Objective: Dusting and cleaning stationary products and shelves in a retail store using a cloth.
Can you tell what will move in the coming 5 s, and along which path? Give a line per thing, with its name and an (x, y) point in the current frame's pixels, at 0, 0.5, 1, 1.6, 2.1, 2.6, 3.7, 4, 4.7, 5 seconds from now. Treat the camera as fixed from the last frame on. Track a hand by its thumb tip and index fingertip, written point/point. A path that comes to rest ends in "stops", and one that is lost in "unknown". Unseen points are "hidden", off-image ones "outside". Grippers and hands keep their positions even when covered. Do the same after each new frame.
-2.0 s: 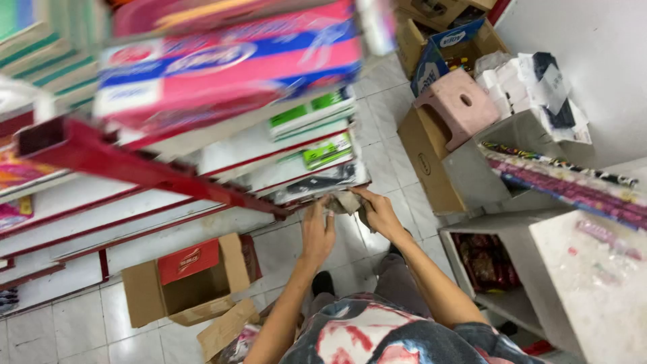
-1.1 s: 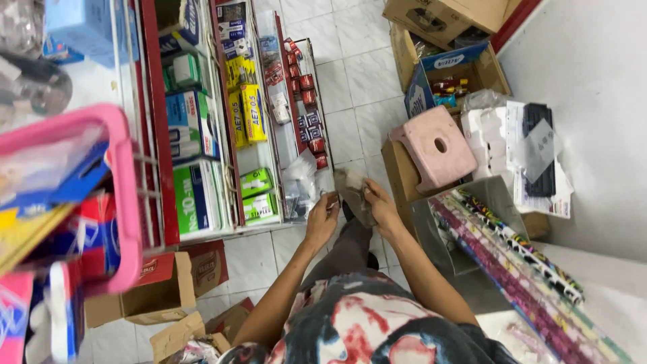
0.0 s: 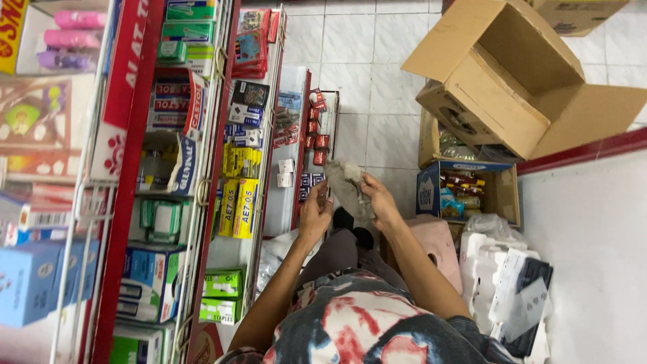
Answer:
grey dusting cloth: (348, 188) (346, 97) (336, 12) outside outside outside outside outside (302, 13) (306, 5)
red colored pencil boxes: (271, 30) (271, 30) (271, 30) (271, 30) (271, 30) (271, 30) (271, 30) (285, 42) (287, 39) (269, 12)
left hand: (331, 199)/(325, 183) (332, 94)/(321, 83) (316, 7)/outside outside outside (282, 21)/(258, 31) (282, 39)/(270, 47) (285, 50)/(274, 61) (287, 47)/(275, 60) (287, 40)/(278, 50)
right hand: (364, 184)/(359, 172) (355, 91)/(351, 86) (347, 8)/(337, 3) outside outside outside outside (277, 12)/(272, 5) (280, 7)/(279, 12) outside/(279, 1)

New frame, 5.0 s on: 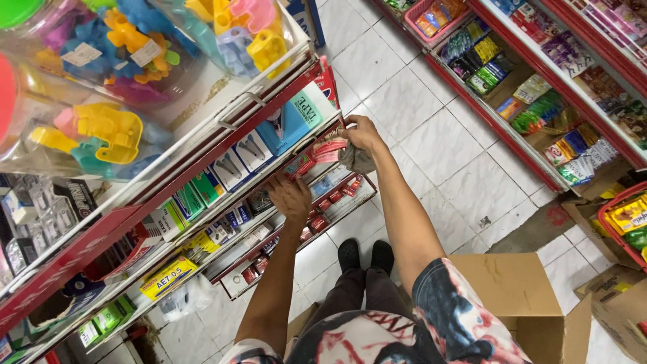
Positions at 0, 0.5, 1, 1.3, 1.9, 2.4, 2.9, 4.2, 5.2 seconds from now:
grey dusting cloth: (357, 158) (373, 154) (418, 238) (416, 259) (377, 197) (365, 176) (377, 209) (363, 228) (362, 240)
red colored pencil boxes: (327, 121) (357, 95) (377, 180) (374, 202) (374, 209) (375, 230) (352, 198) (363, 228) (358, 222)
red colored pencil box: hidden (341, 141) (379, 243) (376, 268) hidden hidden hidden hidden hidden
left hand: (299, 174)/(281, 174) (317, 183)/(293, 170) (362, 190)/(371, 183) (339, 189)/(394, 189) (360, 191)/(369, 176) (347, 203)/(360, 191) (330, 193)/(353, 191) (343, 224)/(361, 210) (335, 222)/(366, 212)
right hand: (341, 135)/(340, 126) (366, 122)/(369, 115) (405, 211)/(401, 199) (403, 234)/(398, 220) (367, 227)/(360, 181) (364, 198)/(367, 167) (345, 245)/(343, 212) (363, 264)/(358, 219) (375, 269)/(362, 238)

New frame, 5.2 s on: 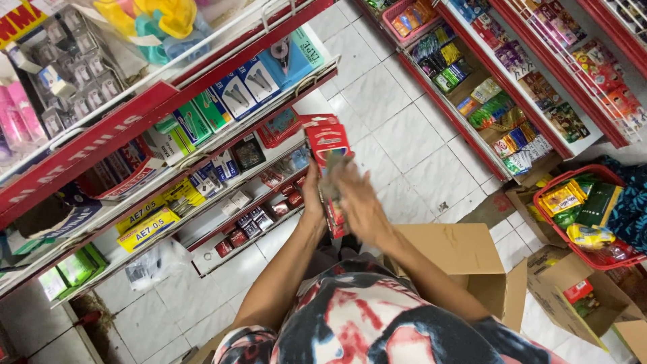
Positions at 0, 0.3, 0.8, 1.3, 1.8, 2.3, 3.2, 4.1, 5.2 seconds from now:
grey dusting cloth: (334, 174) (375, 154) (380, 159) (352, 173) (308, 153) (301, 174) (304, 171) (352, 178) (314, 218)
red colored pencil boxes: (332, 172) (353, 170) (354, 178) (334, 145) (305, 161) (304, 154) (307, 180) (356, 215) (317, 197)
left hand: (311, 159)/(339, 158) (327, 166)/(329, 167) (327, 172)/(331, 170) (335, 173)/(344, 157) (277, 165)/(309, 149) (278, 160)/(311, 144) (292, 170)/(309, 172) (329, 192)/(339, 182) (298, 184)/(320, 183)
right hand: (343, 198)/(334, 173) (369, 152)/(365, 143) (358, 179)/(368, 154) (348, 186)/(351, 165) (303, 201)/(305, 158) (298, 215)/(294, 178) (299, 204)/(303, 175) (348, 207)/(345, 181) (320, 251)/(313, 220)

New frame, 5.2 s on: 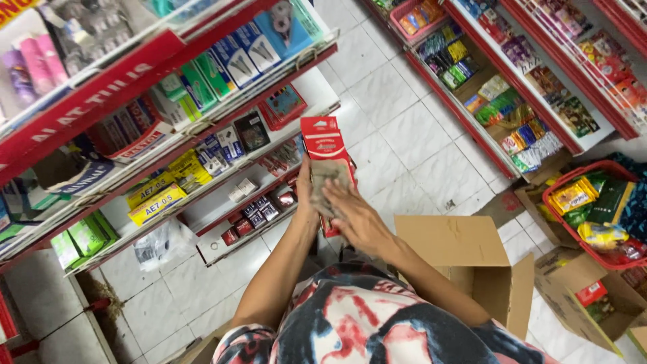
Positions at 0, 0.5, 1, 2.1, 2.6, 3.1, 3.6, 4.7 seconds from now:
grey dusting cloth: (326, 184) (295, 183) (302, 199) (353, 184) (353, 200) (354, 217) (374, 193) (265, 107)
red colored pencil boxes: (328, 170) (293, 158) (284, 158) (296, 159) (319, 186) (320, 179) (338, 169) (192, 80)
red colored pencil box: hidden hidden hidden (289, 184) (308, 178) (303, 168) (319, 175) (224, 196)
left hand: (309, 155)/(331, 157) (283, 157)/(302, 166) (290, 156)/(305, 167) (278, 176)/(285, 171) (295, 165)/(304, 166) (288, 156)/(293, 156) (302, 164)/(308, 165) (184, 182)/(217, 170)
right hand: (331, 216)/(324, 186) (297, 226)/(291, 194) (295, 219)/(300, 194) (341, 190)/(346, 164) (344, 197)/(341, 171) (340, 195)/(339, 177) (371, 181)/(376, 165) (265, 81)/(264, 85)

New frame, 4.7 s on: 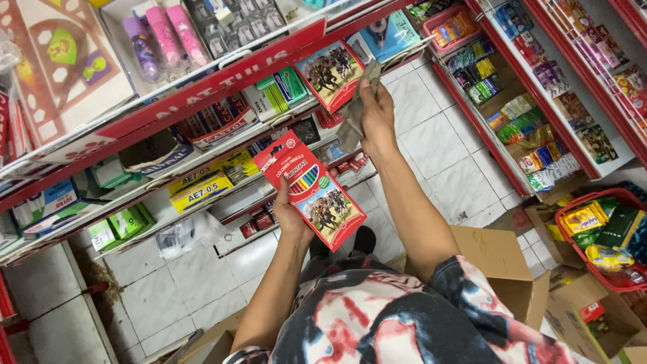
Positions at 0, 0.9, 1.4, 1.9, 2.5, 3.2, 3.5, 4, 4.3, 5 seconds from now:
grey dusting cloth: (358, 106) (366, 101) (345, 152) (365, 145) (374, 189) (398, 177) (373, 215) (408, 171) (405, 170) (402, 198)
red colored pencil box: (311, 190) (336, 180) (339, 161) (363, 165) (368, 164) (383, 175) (379, 156) (387, 160) (382, 154) (386, 145)
left hand: (278, 173)/(302, 163) (292, 160)/(331, 151) (306, 147)/(344, 150) (342, 139)/(375, 144) (372, 151)/(370, 150) (386, 159)/(383, 151) (390, 145)/(375, 136) (404, 156)/(377, 139) (400, 148)/(371, 134) (392, 145)/(377, 128)
right hand: (365, 81)/(358, 85) (361, 90)/(371, 84) (346, 171)/(347, 149) (361, 178)/(363, 146) (370, 185)/(370, 170) (400, 162)/(415, 137) (377, 186)/(383, 169) (400, 174)/(396, 159) (397, 175)/(398, 156) (403, 177)/(397, 174)

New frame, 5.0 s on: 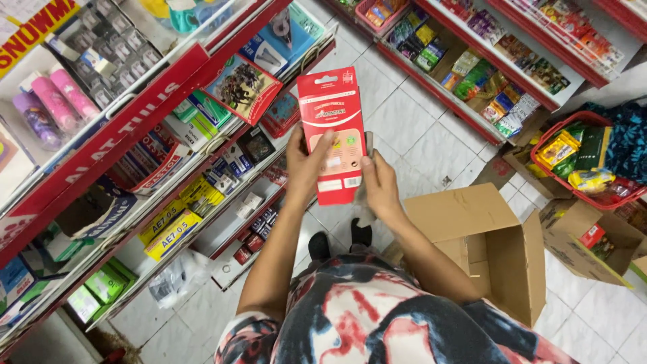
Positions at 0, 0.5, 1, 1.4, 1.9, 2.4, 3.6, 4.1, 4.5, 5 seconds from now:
grey dusting cloth: (367, 182) (379, 159) (328, 125) (335, 115) (341, 139) (343, 168) (380, 182) (386, 189) (400, 169) (389, 177)
red colored pencil box: (333, 136) (315, 151) (351, 156) (333, 156) (335, 139) (334, 143) (326, 142) (359, 131) (352, 124) (325, 122)
left hand: (338, 135)/(320, 123) (310, 150)/(329, 127) (322, 156)/(350, 131) (322, 149)/(341, 139) (332, 141)/(341, 129) (343, 157)/(340, 124) (331, 132)/(322, 137) (355, 119)/(350, 123) (353, 117)/(340, 116) (316, 123)/(318, 123)
right hand: (361, 162)/(356, 160) (384, 151)/(380, 154) (328, 163)/(328, 125) (342, 151)/(345, 114) (342, 172)/(346, 131) (348, 175)/(347, 146) (381, 177)/(374, 170) (401, 186)/(396, 168) (410, 179)/(403, 157) (381, 150)/(379, 146)

